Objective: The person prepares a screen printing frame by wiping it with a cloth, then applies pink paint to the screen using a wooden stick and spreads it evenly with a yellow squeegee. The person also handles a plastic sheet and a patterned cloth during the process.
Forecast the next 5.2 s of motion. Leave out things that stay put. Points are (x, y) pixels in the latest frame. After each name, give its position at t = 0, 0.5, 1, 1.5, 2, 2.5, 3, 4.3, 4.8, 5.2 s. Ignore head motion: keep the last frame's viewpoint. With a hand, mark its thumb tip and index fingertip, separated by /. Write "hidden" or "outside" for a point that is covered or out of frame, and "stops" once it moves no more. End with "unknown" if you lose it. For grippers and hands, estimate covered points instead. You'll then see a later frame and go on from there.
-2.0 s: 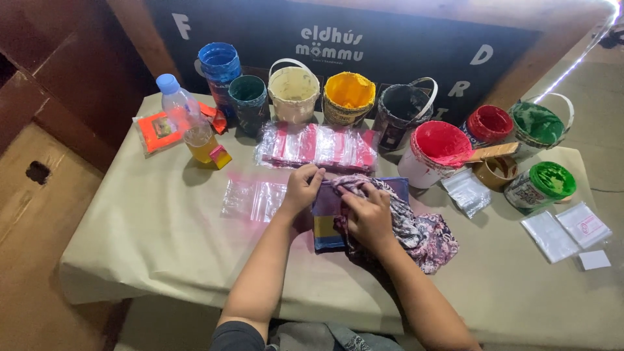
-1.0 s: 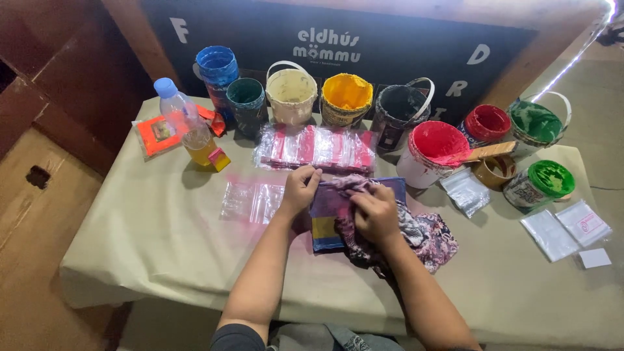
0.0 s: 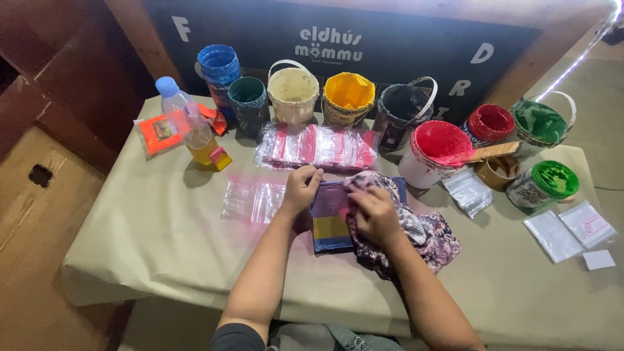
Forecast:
patterned pink and black cloth: (408, 226) (415, 230) (405, 240) (429, 246) (485, 250) (501, 265) stops
blue screen printing frame: (357, 215) (356, 215) (361, 213) (363, 215) (365, 216) (370, 218) (370, 224) (396, 253) (341, 213) (336, 216)
left hand: (321, 169)/(321, 182) (321, 169)/(320, 182) (324, 171)/(321, 184) (326, 173)/(323, 184) (326, 174)/(322, 185) (336, 172)/(331, 185) (330, 184)/(324, 199) (368, 259)/(365, 270) (306, 194)/(308, 189) (304, 197)/(304, 191)
right hand: (357, 205)/(348, 196) (355, 224)/(354, 195) (337, 259)/(335, 230) (383, 274)/(392, 239) (451, 264)/(455, 237) (422, 258)/(430, 240) (388, 262)/(388, 260) (426, 252)/(439, 249) (373, 195)/(382, 184) (372, 186)/(368, 189)

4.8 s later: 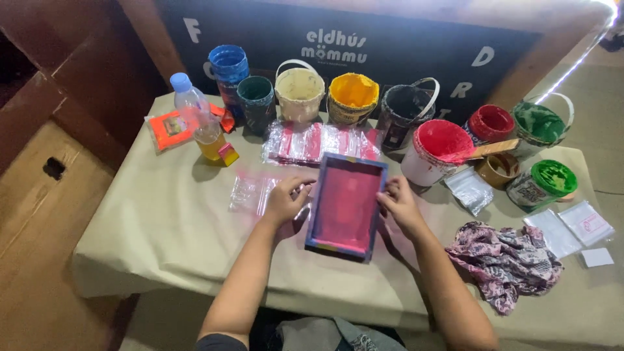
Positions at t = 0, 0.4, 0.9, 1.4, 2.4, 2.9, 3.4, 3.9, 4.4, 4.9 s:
left hand: (313, 188)/(314, 183) (311, 192)/(310, 186) (310, 202)/(311, 192) (314, 202)/(311, 186) (297, 190)/(296, 177) (292, 187)/(293, 178) (312, 203)/(312, 188) (312, 202)/(314, 189) (301, 200)/(303, 190) (300, 201)/(303, 189)
right hand: (377, 191)/(386, 181) (377, 183)/(373, 186) (374, 189)/(374, 182) (372, 193)/(373, 179) (371, 194)/(373, 178) (368, 198)/(371, 179) stops

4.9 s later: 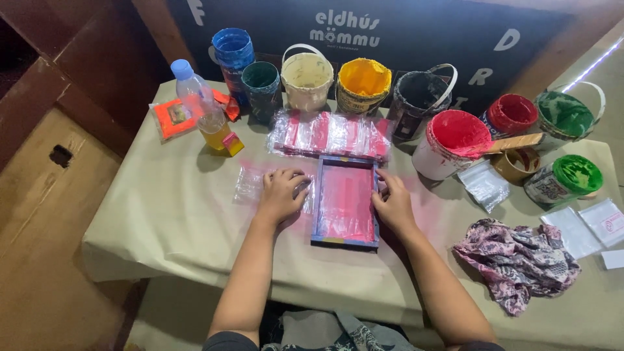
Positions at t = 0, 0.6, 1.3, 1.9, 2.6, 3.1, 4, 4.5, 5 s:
white bucket of pink paint: (451, 144) (451, 144) (451, 144) (451, 144) (451, 144) (451, 144) (451, 144) (448, 148) (433, 162)
left hand: (305, 194)/(308, 182) (306, 193)/(308, 183) (306, 194)/(308, 182) (306, 193)/(309, 181) (302, 188)/(303, 178) (266, 175)/(271, 173) (354, 183)/(364, 166) (417, 181)/(411, 148) (402, 193)/(397, 166)
right hand: (375, 193)/(378, 171) (373, 194)/(374, 173) (384, 195)/(384, 170) (379, 195)/(379, 172) (372, 194)/(373, 175) (371, 193)/(374, 175) (482, 170)/(495, 161) (494, 163)/(490, 153) (488, 153)/(486, 146)

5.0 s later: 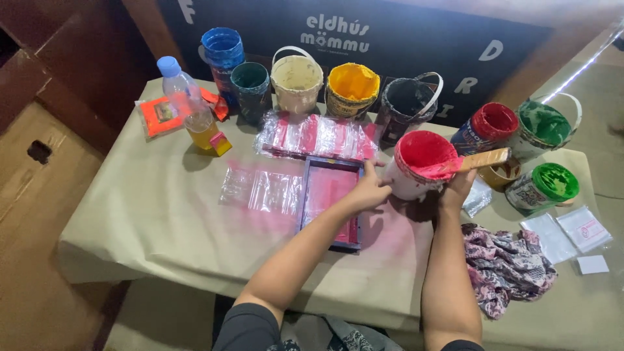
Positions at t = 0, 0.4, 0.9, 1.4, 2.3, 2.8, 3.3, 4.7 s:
white bucket of pink paint: (420, 165) (401, 173) (393, 171) stops
wooden paint stick: (467, 163) (467, 163) (441, 171) (426, 160) (422, 154) (444, 158) (458, 157) (360, 159)
left hand: (389, 194)/(384, 167) (362, 198)/(359, 176) (299, 169)/(307, 165) (294, 171)/(303, 170) (297, 175)/(306, 172) stops
right hand: (473, 157)/(471, 150) (448, 166)/(448, 159) (485, 176)/(485, 162) (449, 152)/(448, 155) (453, 131)/(444, 131) (493, 135)/(484, 136) (527, 149)/(516, 146) (378, 137)/(379, 130)

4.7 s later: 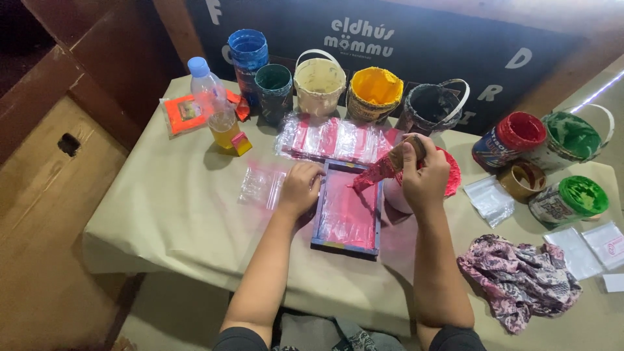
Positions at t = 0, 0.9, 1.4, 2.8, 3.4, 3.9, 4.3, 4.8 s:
white bucket of pink paint: (414, 183) (414, 183) (414, 183) (414, 183) (414, 183) (414, 183) (441, 171) (464, 162)
wooden paint stick: (387, 166) (392, 164) (430, 158) (476, 163) (449, 167) (483, 136) stops
left hand: (319, 179)/(324, 178) (319, 178)/(324, 178) (319, 179)/(324, 178) (317, 180)/(325, 177) (319, 181)/(326, 176) (350, 191)/(366, 175) (392, 195)/(399, 182) (415, 192)/(422, 183)
right hand: (406, 144)/(407, 137) (413, 144)/(413, 138) (475, 136)/(469, 134) (533, 146)/(519, 146) (465, 146)/(472, 130) (372, 222)/(366, 201) (403, 223)/(405, 196) (424, 217)/(441, 193)

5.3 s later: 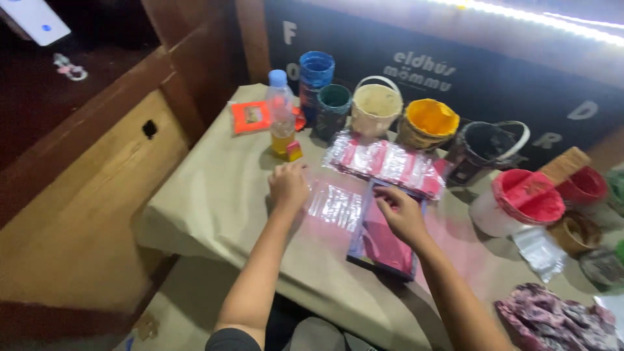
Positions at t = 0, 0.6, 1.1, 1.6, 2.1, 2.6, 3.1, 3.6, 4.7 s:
small yellow squeegee: (294, 151) (292, 156) (331, 160) (402, 192) (398, 194) (395, 199) (387, 215) (382, 236) (396, 221)
left hand: (301, 176)/(303, 169) (286, 183)/(289, 167) (312, 186)/(328, 172) (364, 193)/(370, 185) (369, 199)/(372, 183) (366, 198)/(374, 182) stops
right hand: (377, 201)/(374, 189) (297, 165)/(298, 155) (337, 167)/(342, 162) (402, 200)/(399, 190) (394, 202)/(392, 197) (391, 207)/(389, 201) (390, 227)/(382, 219) (387, 245)/(377, 235) (393, 229)/(391, 224)

